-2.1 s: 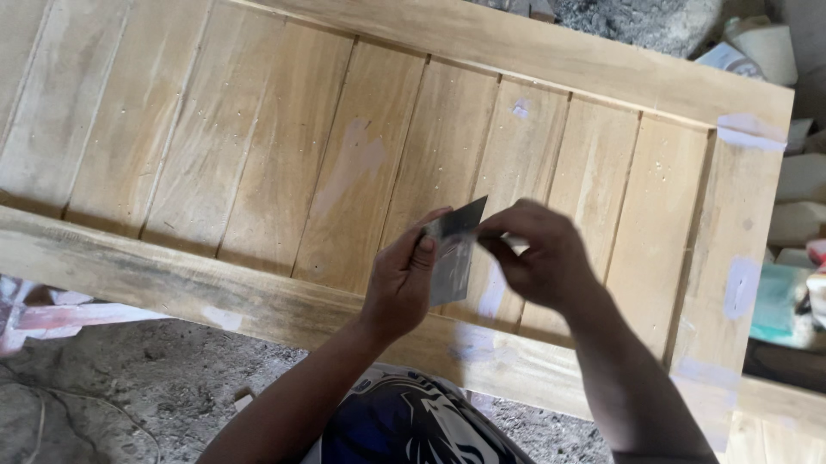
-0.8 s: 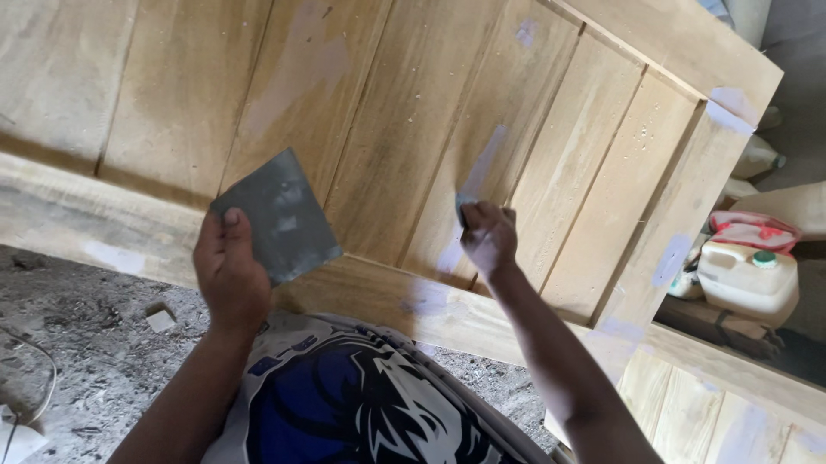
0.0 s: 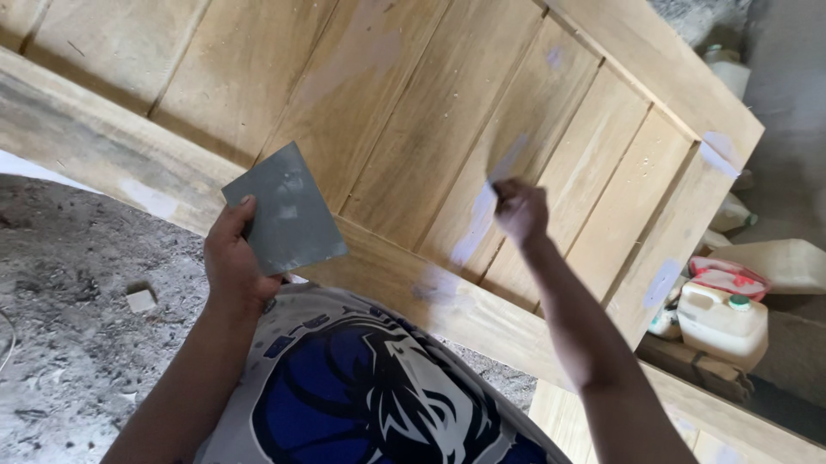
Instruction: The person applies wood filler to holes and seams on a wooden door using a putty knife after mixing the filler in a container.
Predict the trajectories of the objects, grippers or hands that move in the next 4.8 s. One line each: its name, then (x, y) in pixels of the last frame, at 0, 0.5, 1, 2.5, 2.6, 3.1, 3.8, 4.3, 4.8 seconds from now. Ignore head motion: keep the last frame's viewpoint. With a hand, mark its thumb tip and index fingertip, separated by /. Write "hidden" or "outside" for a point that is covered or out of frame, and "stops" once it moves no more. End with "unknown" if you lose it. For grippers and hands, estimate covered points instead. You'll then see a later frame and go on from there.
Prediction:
large metal scraper plate: (284, 210) (287, 253) (315, 286) (279, 305) (294, 302) (262, 352) (269, 387) outside outside
small metal putty scraper: (496, 189) (460, 248) (404, 319) (555, 175) (542, 198) (555, 173) (321, 341) (134, 461) outside
left hand: (246, 197)/(264, 184) (248, 242)/(266, 217) (282, 286)/(293, 251) (260, 309)/(249, 291) (273, 301)/(265, 286) (241, 358)/(233, 338) (260, 404)/(255, 382) outside outside
right hand: (500, 189)/(495, 185) (460, 251)/(461, 231) (395, 339)/(404, 305) (561, 189)/(550, 178) (559, 197)/(548, 191) (564, 181)/(551, 171) (331, 350)/(316, 341) outside outside

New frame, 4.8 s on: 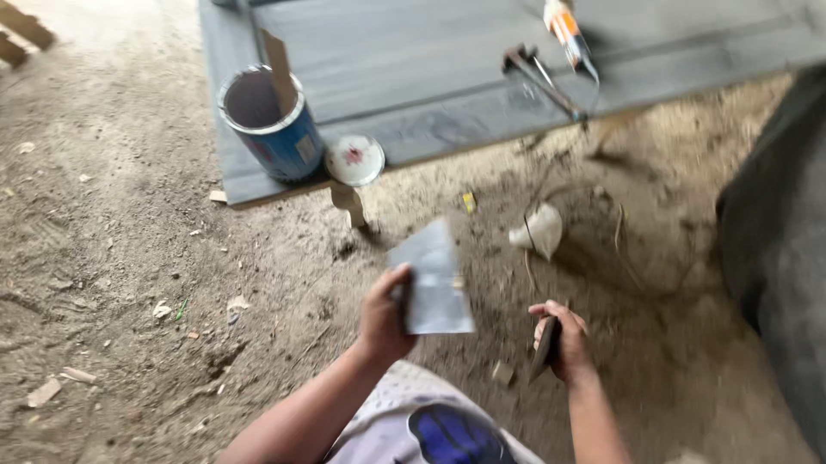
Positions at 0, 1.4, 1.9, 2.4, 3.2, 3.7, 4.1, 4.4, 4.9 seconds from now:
large metal scraper plate: (431, 280) (229, 83) (225, 79) (249, 119) (256, 107) (210, 135) (212, 155) (178, 186) (186, 210)
small metal putty scraper: (546, 347) (293, 103) (333, 108) (414, 45) (379, 101) (361, 128) (450, 173) (401, 181) (381, 162)
flat wooden stirring stick: (279, 72) (249, 58) (276, 62) outside (349, 72) (308, 86) (260, 128) stops
left hand: (401, 271)/(417, 266) (213, 98)/(227, 101) (208, 97)/(219, 94) (227, 119)/(238, 116) (233, 109)/(250, 107) (194, 143)/(204, 140) (186, 166)/(195, 159) (155, 192)/(166, 180) (158, 221)/(170, 209)
right hand: (552, 306)/(532, 312) (266, 86)/(271, 91) (315, 78)/(320, 85) outside (447, 79)/(432, 72) (344, 85)/(355, 88) (453, 134)/(442, 156) (399, 173)/(397, 168) (381, 162)/(377, 163)

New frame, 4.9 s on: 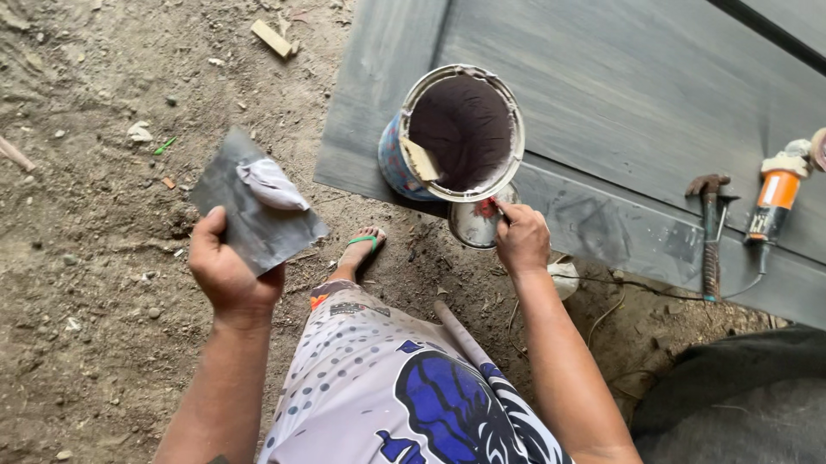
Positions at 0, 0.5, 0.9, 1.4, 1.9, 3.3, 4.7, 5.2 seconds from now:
large metal scraper plate: (257, 202) (311, 226) (328, 241) (407, 263) (526, 283) (659, 327) outside outside
small metal putty scraper: (501, 213) (487, 215) (504, 211) (549, 270) (595, 342) (695, 396) outside outside
left hand: (215, 212)/(235, 187) (272, 227)/(297, 209) (293, 241)/(317, 226) (384, 274)/(396, 251) (493, 298)/(520, 271) (613, 322)/(667, 329) outside outside
right hand: (501, 215)/(495, 209) (487, 227)/(481, 215) (506, 220)/(498, 210) (549, 268)/(546, 251) (575, 359)/(593, 336) (659, 403)/(708, 393) outside outside

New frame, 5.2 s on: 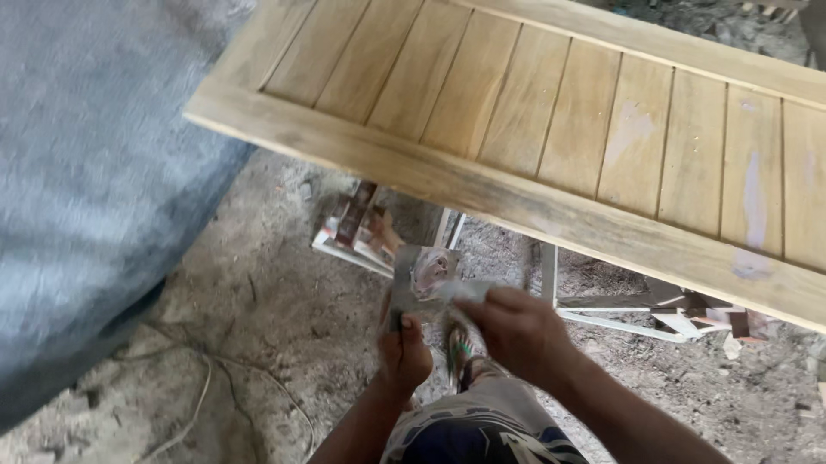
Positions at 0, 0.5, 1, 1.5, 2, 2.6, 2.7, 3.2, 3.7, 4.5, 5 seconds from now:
large metal scraper plate: (422, 282) (453, 166) (446, 141) (445, 105) (443, 103) (425, 86) (425, 81) (412, 65) (406, 54) (381, 53) (429, 109)
small metal putty scraper: (466, 294) (489, 173) (496, 87) (490, 83) (467, 92) (454, 57) (451, 49) (442, 57) (424, 34) (441, 65) (463, 123)
left hand: (407, 317)/(420, 296) (441, 187)/(447, 176) (429, 160)/(431, 178) (430, 112)/(434, 128) (427, 111)/(428, 130) (406, 101)/(417, 96) (406, 96)/(416, 83) (396, 80)/(407, 67) (389, 75)/(397, 57) (349, 59)/(364, 52) (405, 88)/(424, 89)
right hand: (468, 308)/(456, 297) (492, 191)/(481, 168) (490, 115)/(484, 91) (482, 102)/(475, 72) (464, 101)/(454, 80) (456, 73)/(445, 43) (449, 70)/(441, 41) (443, 73)/(432, 44) (430, 46)/(419, 18) (446, 82)/(436, 64) (452, 77)/(468, 75)

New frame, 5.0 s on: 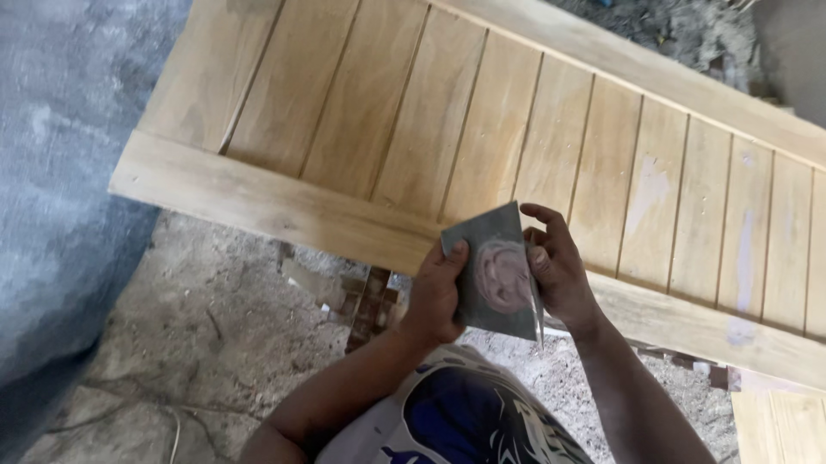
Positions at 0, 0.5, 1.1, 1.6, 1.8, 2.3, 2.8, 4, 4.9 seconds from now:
large metal scraper plate: (492, 271) (482, 304) (477, 351) (459, 368) (476, 343) (564, 305) (644, 245) (564, 269) (556, 273)
small metal putty scraper: (536, 294) (520, 332) (502, 377) (518, 340) (511, 304) (595, 285) (750, 278) (606, 267) (619, 274)
left hand: (460, 241)/(478, 234) (456, 280)/(471, 273) (460, 361)/(470, 328) (434, 337)/(445, 320) (452, 315)/(467, 305) (550, 275)/(559, 268) (635, 234)/(630, 228) (560, 267)/(549, 260) (550, 271)/(540, 263)
right hand: (530, 250)/(524, 207) (507, 284)/(488, 255) (488, 390)/(497, 386) (557, 305)/(535, 268) (528, 307)/(501, 278) (597, 291)/(579, 260) (742, 283)/(753, 276) (616, 267)/(614, 267) (632, 269)/(625, 271)

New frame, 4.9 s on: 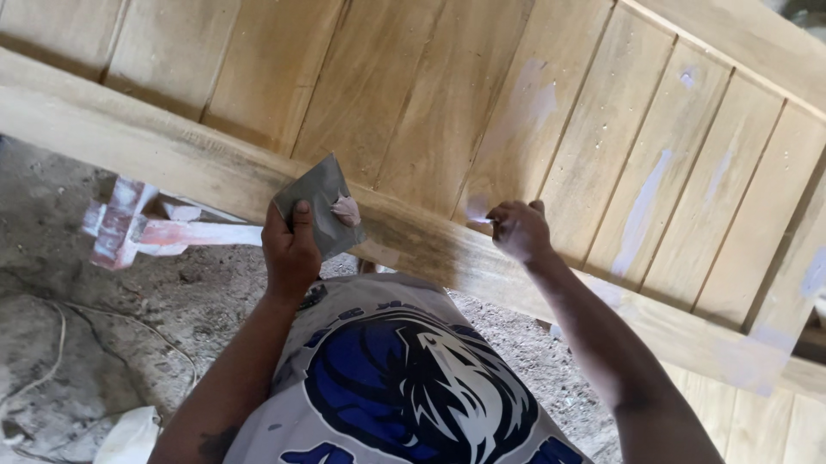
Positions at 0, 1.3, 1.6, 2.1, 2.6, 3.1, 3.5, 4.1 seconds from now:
large metal scraper plate: (321, 209) (141, 221) outside outside outside outside outside outside
small metal putty scraper: (483, 220) (264, 205) (33, 281) outside outside (10, 99) outside outside
left hand: (302, 205)/(307, 194) (74, 211)/(108, 187) outside outside outside outside outside outside
right hand: (498, 217)/(490, 217) (254, 205)/(259, 172) (69, 289)/(39, 276) outside outside/(1, 112) (12, 102)/(15, 96) outside outside

